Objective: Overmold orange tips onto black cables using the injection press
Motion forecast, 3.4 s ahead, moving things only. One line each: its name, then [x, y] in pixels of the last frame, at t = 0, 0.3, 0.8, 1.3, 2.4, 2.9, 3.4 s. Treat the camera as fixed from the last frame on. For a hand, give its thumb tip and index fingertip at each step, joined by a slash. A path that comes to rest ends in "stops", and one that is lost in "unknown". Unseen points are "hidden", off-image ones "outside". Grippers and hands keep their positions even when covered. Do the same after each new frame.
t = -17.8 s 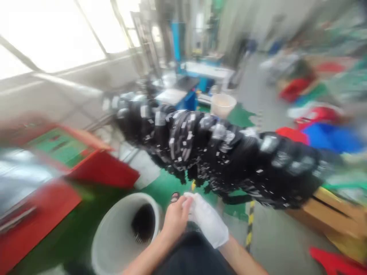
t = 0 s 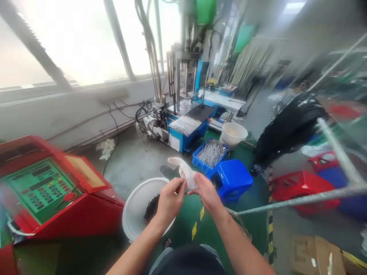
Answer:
white work glove: [185, 173] [216, 182] [257, 218] [250, 221] hidden hidden hidden
left hand: [187, 184]/[189, 187] [202, 191]/[203, 191] [266, 253]/[258, 245] [244, 259]/[239, 258] unknown
right hand: [195, 177]/[190, 175] [238, 183]/[233, 187] [255, 195]/[242, 201] [257, 197]/[247, 205] [169, 213]/[170, 210] [188, 237]/[188, 242] [266, 231]/[261, 230]

